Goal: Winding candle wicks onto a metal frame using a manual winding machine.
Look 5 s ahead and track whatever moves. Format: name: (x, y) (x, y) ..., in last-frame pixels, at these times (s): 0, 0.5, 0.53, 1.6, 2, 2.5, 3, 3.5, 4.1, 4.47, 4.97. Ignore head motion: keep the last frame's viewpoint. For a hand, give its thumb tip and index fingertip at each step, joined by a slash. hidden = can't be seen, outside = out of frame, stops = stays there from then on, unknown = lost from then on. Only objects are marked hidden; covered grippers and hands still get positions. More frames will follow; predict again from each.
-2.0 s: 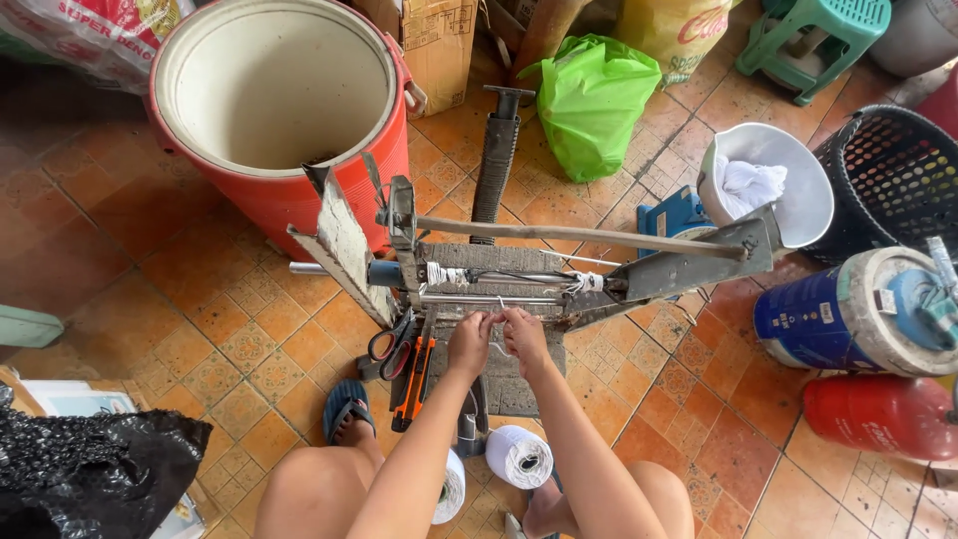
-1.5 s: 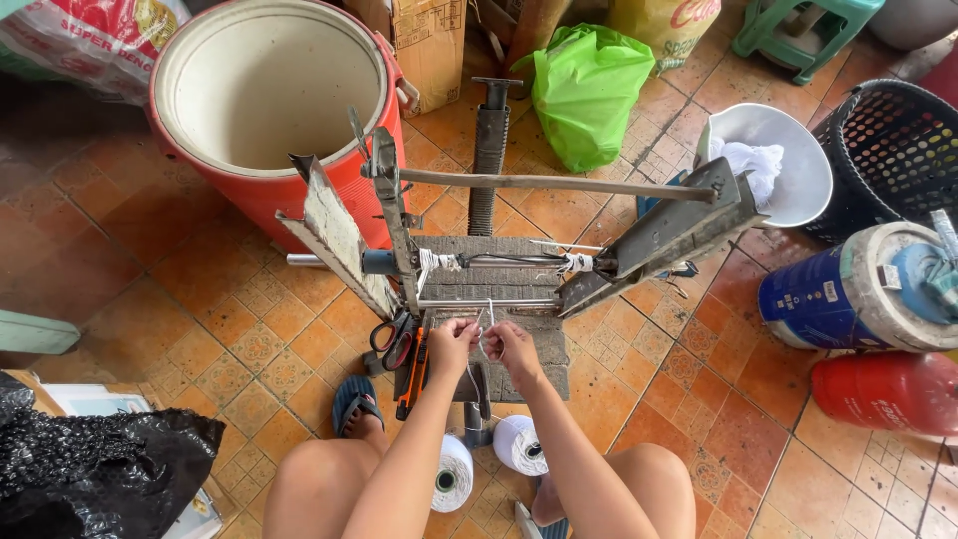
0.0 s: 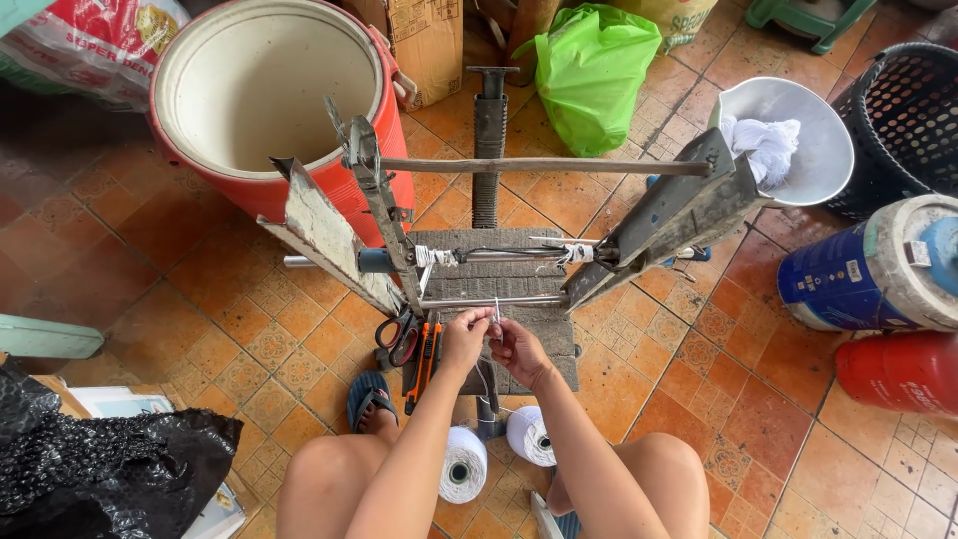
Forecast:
white wick string: (495, 317) (492, 307) (492, 306) (489, 318) (490, 310) (492, 308) (495, 304) (490, 309) (494, 309) (489, 330) (479, 397)
left hand: (488, 320)/(494, 312) (483, 297)/(484, 300) (480, 293)/(483, 297) (490, 320)/(489, 321) (487, 314)/(487, 316) (490, 313)/(493, 315) (495, 313)/(495, 306) (487, 313)/(486, 313) (488, 301)/(480, 313) (493, 355)/(508, 361) (465, 458)/(482, 466)
right hand: (499, 321)/(497, 330) (503, 311)/(500, 310) (503, 311)/(501, 310) (487, 325)/(490, 326) (497, 317)/(499, 322) (503, 312)/(499, 314) (506, 312)/(495, 310) (495, 311)/(493, 318) (508, 324)/(498, 329) (627, 336)/(641, 322) (654, 287)/(699, 239)

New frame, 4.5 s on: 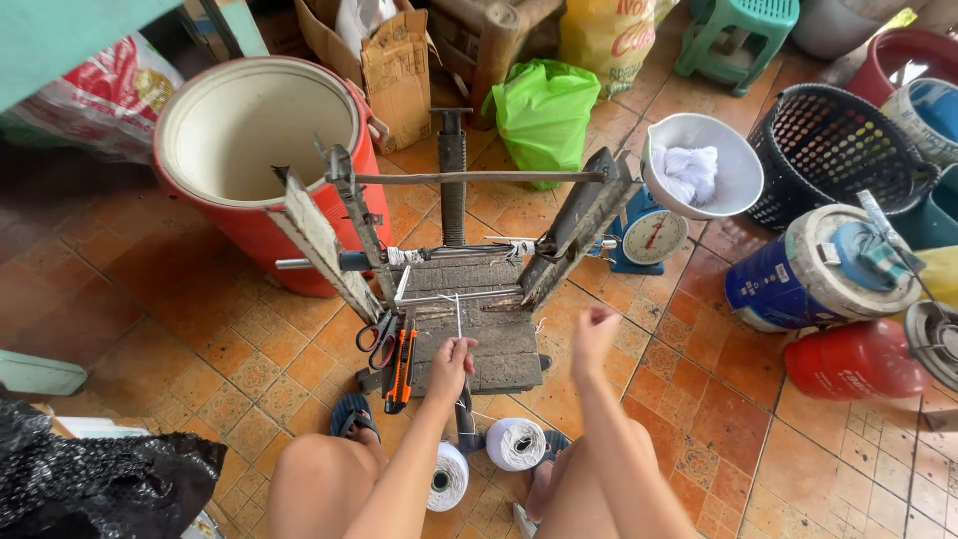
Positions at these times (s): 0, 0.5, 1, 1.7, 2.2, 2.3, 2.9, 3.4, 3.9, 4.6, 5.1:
rectangular metal winding frame: (467, 247) (466, 248) (466, 248) (477, 252) (456, 259) (456, 259) (470, 254) (467, 244) (469, 274) (474, 239) (471, 254)
white wick string: (458, 319) (450, 371) (453, 357) (474, 348) (476, 331) (476, 328) (500, 345) (470, 390) (488, 425) (477, 264) (471, 266)
white stick crank handle: (512, 238) (518, 227) (525, 214) (560, 185) (584, 166) (584, 166) (629, 218) (589, 303) (637, 291) (619, 165) (607, 305)
left hand: (463, 340)/(477, 345) (441, 426)/(456, 433) (440, 418)/(456, 428) (465, 392)/(478, 402) unknown
right hand: (577, 319)/(587, 306) (588, 267)/(620, 227) (599, 266)/(613, 238) (671, 242)/(662, 238) (615, 212)/(628, 164) (604, 211)/(619, 157) (610, 241)/(606, 228) (588, 337)/(576, 348) (638, 291)/(630, 296) (627, 190)/(622, 172) (606, 323)/(606, 325)

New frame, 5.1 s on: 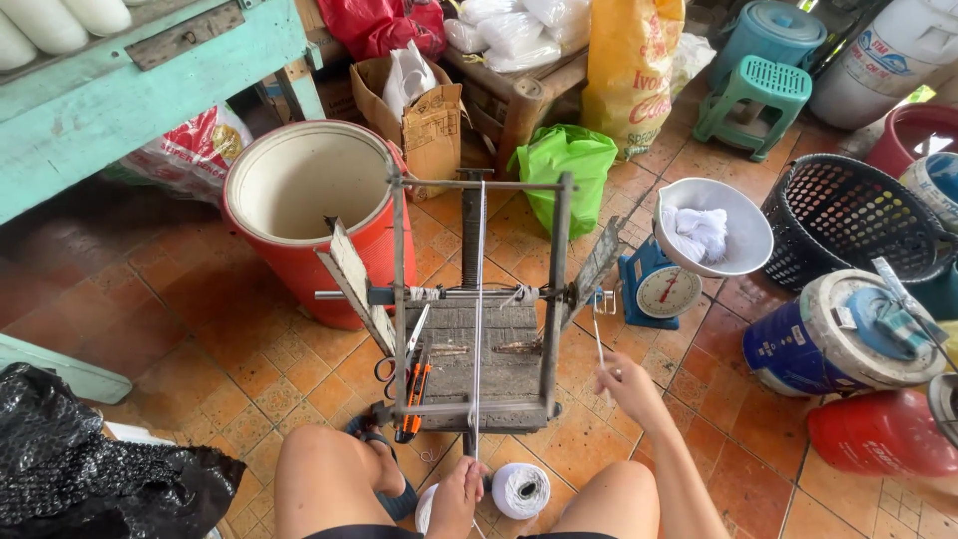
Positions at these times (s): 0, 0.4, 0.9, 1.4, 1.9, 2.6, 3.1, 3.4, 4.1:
rectangular metal winding frame: (479, 296) (480, 316) (475, 305) (474, 310) (474, 287) (480, 289) (471, 307) (472, 292) (482, 305)
white wick string: (479, 307) (482, 337) (481, 328) (478, 323) (476, 293) (477, 300) (476, 321) (471, 292) (471, 321)
white stick crank handle: (600, 350) (634, 269) (613, 292) (640, 309) (642, 280) (611, 332) (637, 282) (639, 277) (632, 291)
left hand: (474, 461)/(484, 477) (476, 452)/(485, 466) (472, 454)/(479, 469) (468, 458)/(476, 472) (468, 447)/(477, 462) (465, 452)/(473, 467) (465, 448)/(475, 461) (466, 439)/(476, 454) (473, 453)/(479, 467)
right hand: (597, 367)/(598, 369) (650, 264)/(635, 250) (607, 303)/(602, 289) (662, 305)/(668, 326) (668, 261)/(662, 264) (639, 352)/(634, 349) (664, 256)/(647, 265) (656, 264)/(649, 271) (643, 276)/(638, 276)

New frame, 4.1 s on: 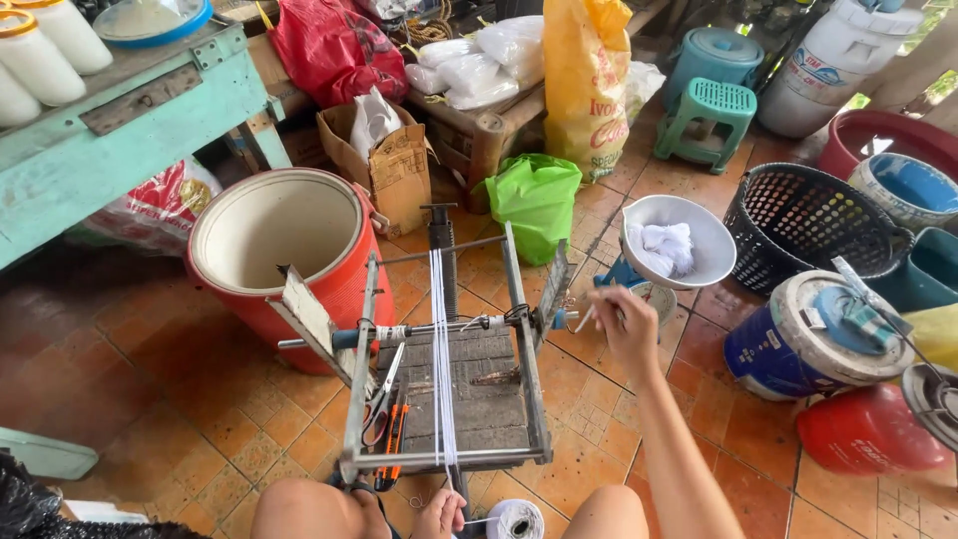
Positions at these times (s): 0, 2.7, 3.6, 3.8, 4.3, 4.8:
rectangular metal winding frame: (443, 341) (438, 328) (436, 327) (441, 336) (443, 322) (435, 340)
white wick string: (443, 356) (436, 328) (435, 334) (440, 344) (434, 316) (438, 350)
white stick crank handle: (588, 314) (586, 351) (587, 342) (609, 358) (597, 291) (596, 357)
right hand: (596, 299)/(591, 299) (609, 360)/(605, 368) (604, 345)/(601, 350) (629, 358)/(618, 365) (610, 274)/(606, 280) (620, 362)/(607, 363)

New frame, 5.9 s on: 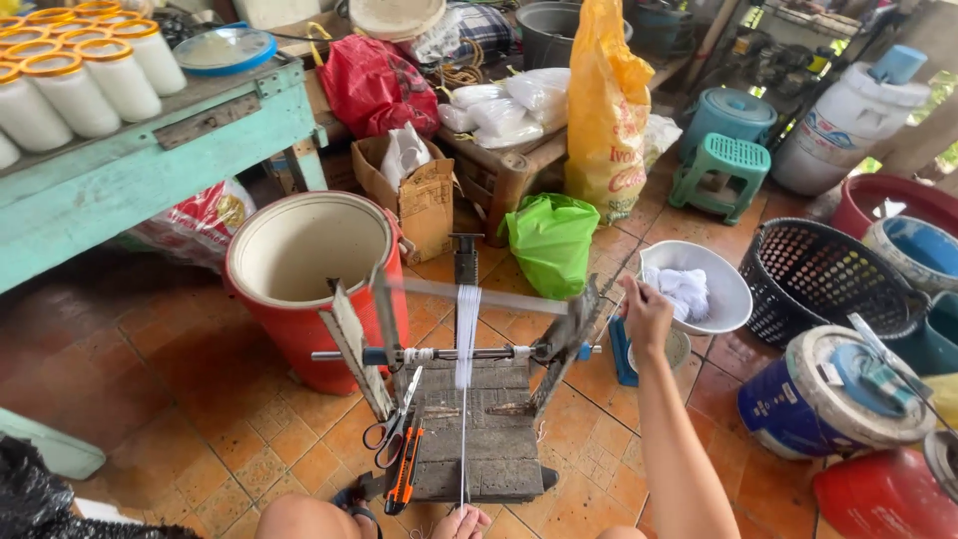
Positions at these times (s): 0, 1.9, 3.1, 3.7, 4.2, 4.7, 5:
rectangular metal winding frame: (470, 337) (468, 365) (464, 357) (461, 358) (459, 363) (464, 334) (458, 365)
white wick string: (465, 337) (466, 364) (462, 361) (459, 370) (458, 366) (459, 340) (458, 364)
white stick crank handle: (636, 275) (599, 351) (609, 329) (635, 388) (600, 335) (635, 275) (596, 346)
right hand: (629, 282)/(619, 286) (607, 344)/(606, 355) (614, 311)/(608, 316) (642, 387)/(632, 392) (605, 327)/(602, 334) (628, 282)/(619, 292) (608, 336)/(605, 343)

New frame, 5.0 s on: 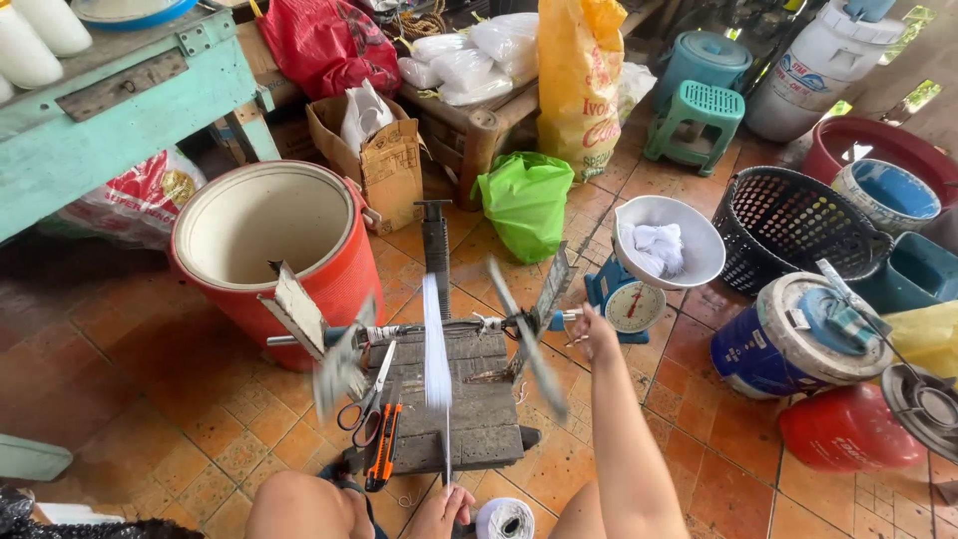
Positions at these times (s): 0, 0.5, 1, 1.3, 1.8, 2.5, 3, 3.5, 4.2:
rectangular metal winding frame: (437, 344) (437, 312) (434, 341) (438, 312) (435, 346) (435, 342) (442, 349) (438, 309) (437, 343)
white wick string: (436, 344) (436, 314) (437, 353) (436, 312) (438, 353) (436, 354) (440, 349) (435, 310) (438, 346)
white stick crank handle: (576, 316) (600, 254) (604, 349) (586, 251) (614, 339) (610, 354) (578, 318) (589, 252) (588, 266)
right hand: (588, 305)/(585, 312) (587, 258)/(587, 270) (616, 343)/(606, 343) (572, 253)/(580, 272) (622, 332)/(615, 342) (620, 349)/(609, 351) (585, 304)/(585, 315) (581, 255)/(580, 268) (580, 269)/(582, 282)

